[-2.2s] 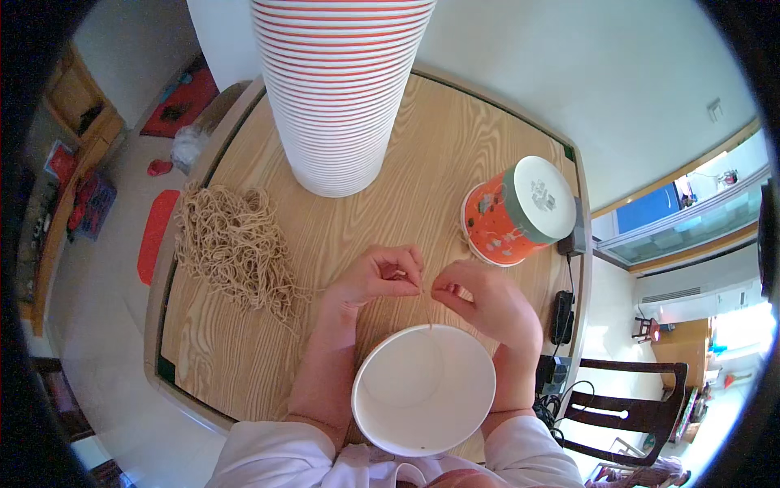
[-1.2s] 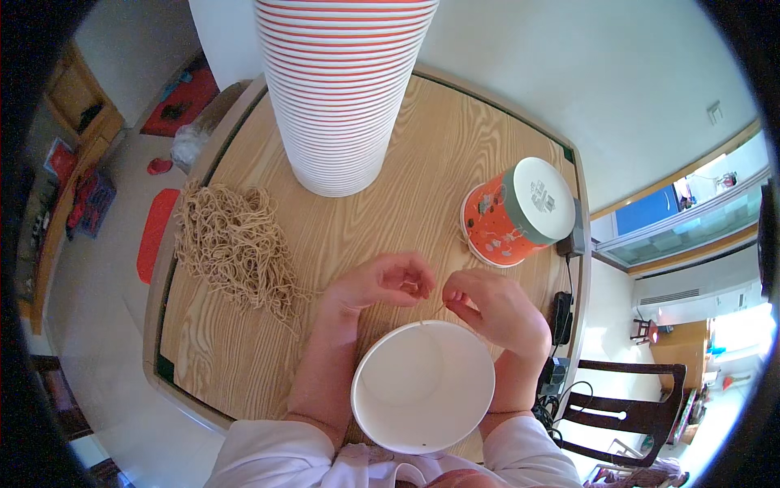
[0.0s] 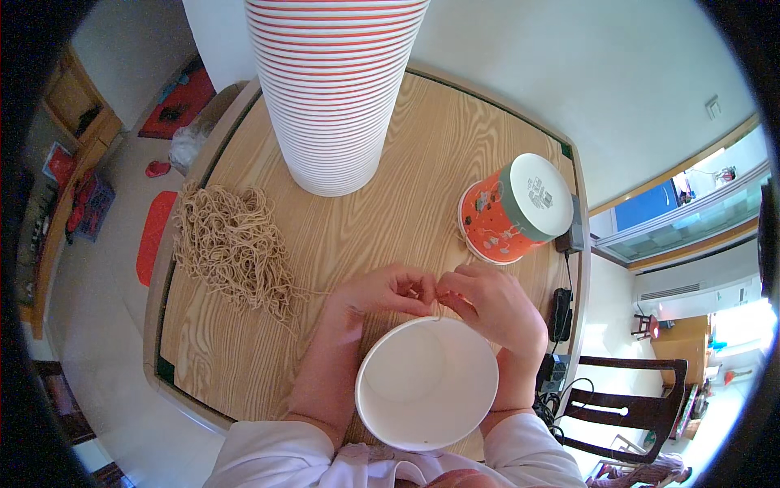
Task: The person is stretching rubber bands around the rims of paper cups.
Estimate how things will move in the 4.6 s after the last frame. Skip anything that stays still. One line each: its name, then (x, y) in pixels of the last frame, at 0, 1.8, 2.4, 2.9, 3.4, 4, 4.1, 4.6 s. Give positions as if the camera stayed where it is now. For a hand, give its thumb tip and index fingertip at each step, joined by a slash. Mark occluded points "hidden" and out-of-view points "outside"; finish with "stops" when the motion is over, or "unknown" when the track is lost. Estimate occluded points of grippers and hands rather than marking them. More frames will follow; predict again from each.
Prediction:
left hand: (425, 315)/(428, 311) (419, 335)/(436, 327) (410, 307)/(426, 313) (426, 313)/(433, 307) (427, 310)/(431, 302) (422, 306)/(423, 301) (423, 304)/(425, 298) (416, 306)/(421, 300)
right hand: (449, 301)/(447, 294) (451, 305)/(449, 297) (451, 306)/(453, 300) (448, 309)/(453, 302) (445, 303)/(445, 293) (461, 319)/(450, 303) (458, 317)/(447, 300) (454, 322)/(446, 320)

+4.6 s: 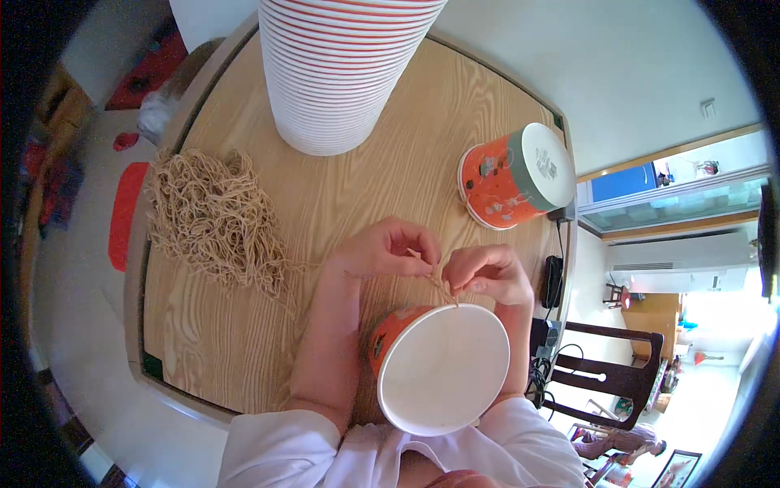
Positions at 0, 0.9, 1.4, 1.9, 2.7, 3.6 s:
piece of tan twine: (441, 285) (446, 301) (445, 301) (447, 284) (455, 288) (458, 291)
left hand: (425, 275)/(429, 269) (435, 296)/(443, 281) (433, 311)/(445, 291) (430, 283)/(432, 271) (440, 293)/(450, 283) (447, 295)/(456, 287)
right hand: (468, 293)/(457, 290) (481, 299)/(450, 309) (480, 297)/(448, 312) (471, 293)/(463, 283) (461, 309)/(459, 301) (460, 306)/(459, 296)

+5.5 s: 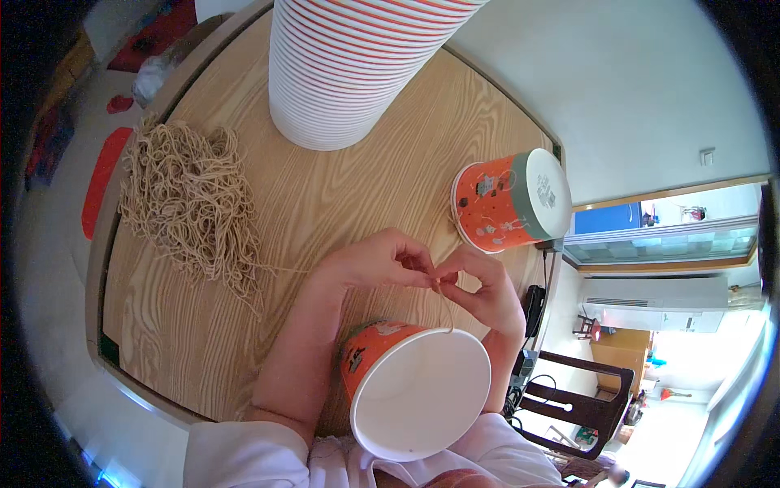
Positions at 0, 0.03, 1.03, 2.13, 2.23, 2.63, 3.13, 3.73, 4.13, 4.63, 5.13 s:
orange paper bucket with white interior: (416, 388) (416, 388) (414, 389) (414, 388) (414, 388) (414, 395) (414, 398) (421, 402) (402, 379) (418, 284) (422, 326)
piece of tan twine: (441, 296) (441, 296) (435, 292) (432, 291) (432, 293) (430, 296) (429, 300) (427, 299) (391, 250) (410, 269) (454, 321)
left hand: (429, 286)/(431, 282) (429, 285)/(431, 282) (422, 274)/(424, 268) (419, 261)/(416, 258) (420, 261)/(416, 258) (420, 260)/(416, 259) (419, 260)/(415, 258) (419, 260)/(416, 260) (349, 182)/(364, 176) (308, 244)/(339, 189) (445, 313)/(436, 291)
right hand: (439, 288)/(436, 277) (439, 288)/(436, 276) (438, 305)/(439, 299) (439, 319)/(434, 312) (442, 330)/(436, 319) (440, 330)/(438, 321) (447, 342)/(442, 338) (444, 362)/(438, 328) (451, 314)/(438, 308) (460, 333)/(473, 337) (461, 383)/(526, 345)

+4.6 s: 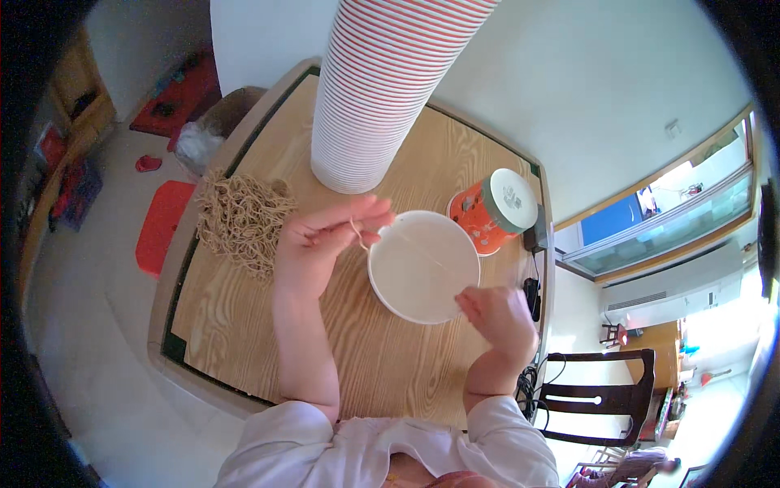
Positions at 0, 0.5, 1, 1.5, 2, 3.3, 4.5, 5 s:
orange paper bucket with white interior: (423, 267) (427, 291) (427, 291) (427, 291) (427, 291) (424, 294) (415, 294) (416, 295)
piece of tan twine: (412, 246) (440, 268) (449, 247) (437, 253) (447, 253) (431, 297) (416, 295) (415, 297)
left hand: (356, 226)/(370, 197) (433, 262)/(427, 252) (430, 251)/(422, 246) (433, 259)/(426, 254) (416, 254)/(426, 228) (409, 254)/(418, 247) stops
right hand: (458, 299)/(470, 304) (451, 303)/(479, 265) (480, 258)/(482, 249) (448, 260)/(451, 249) (466, 247)/(466, 246) (439, 261)/(444, 261) (434, 246)/(425, 242) (422, 249)/(413, 244)

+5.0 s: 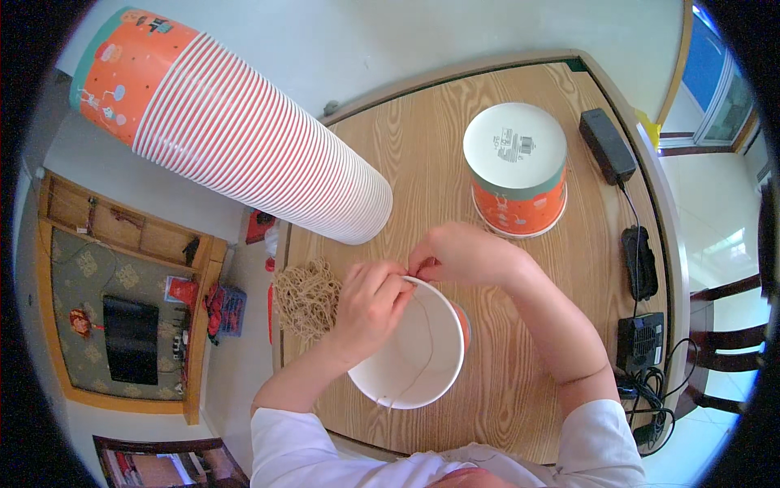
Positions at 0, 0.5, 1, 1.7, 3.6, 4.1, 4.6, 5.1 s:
orange paper bucket with white interior: (407, 343) (407, 342) (407, 343) (409, 342) (389, 340) (421, 364) (432, 381) (449, 381)
piece of tan twine: (430, 335) (428, 335) (427, 335) (430, 329) (401, 264) (411, 323) (417, 337) (427, 335)
left hand: (409, 290)/(402, 288) (408, 289)/(400, 285) (407, 290)/(401, 286) (413, 295)/(402, 287) (386, 293)/(381, 289) (401, 307)/(399, 312) (409, 294)/(409, 290) (442, 304)/(450, 295)
right hand: (425, 277)/(418, 274) (427, 272)/(422, 267) (426, 271)/(423, 264) (430, 262)/(431, 257) (427, 248)/(432, 248) (433, 262)/(436, 257) (440, 299)/(440, 291) (441, 299)/(441, 292)

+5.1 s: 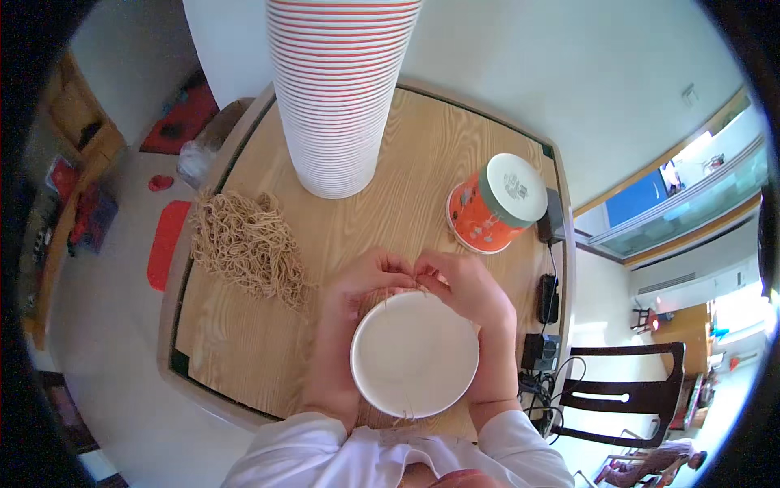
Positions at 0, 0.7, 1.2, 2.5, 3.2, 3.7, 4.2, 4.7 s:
orange paper bucket with white interior: (414, 354) (428, 354) (431, 356) (430, 350) (432, 351) (432, 361) (434, 352) (435, 353)
piece of tan twine: (392, 309) (410, 306) (412, 310) (412, 308) (416, 308) (416, 305) (409, 295) (423, 296)
left hand: (415, 284)/(420, 278) (432, 287)/(439, 286) (431, 288)/(435, 290) (411, 288)/(412, 285) (422, 295)/(435, 286) (423, 304)/(436, 298) (420, 293)/(419, 294) (413, 285)/(423, 289)
right hand: (424, 278)/(425, 272) (434, 269)/(434, 263) (443, 269)/(440, 261) (434, 270)/(440, 268) (434, 267)/(434, 261) (439, 272)/(446, 268) (436, 286)/(436, 279) (445, 292)/(444, 284)

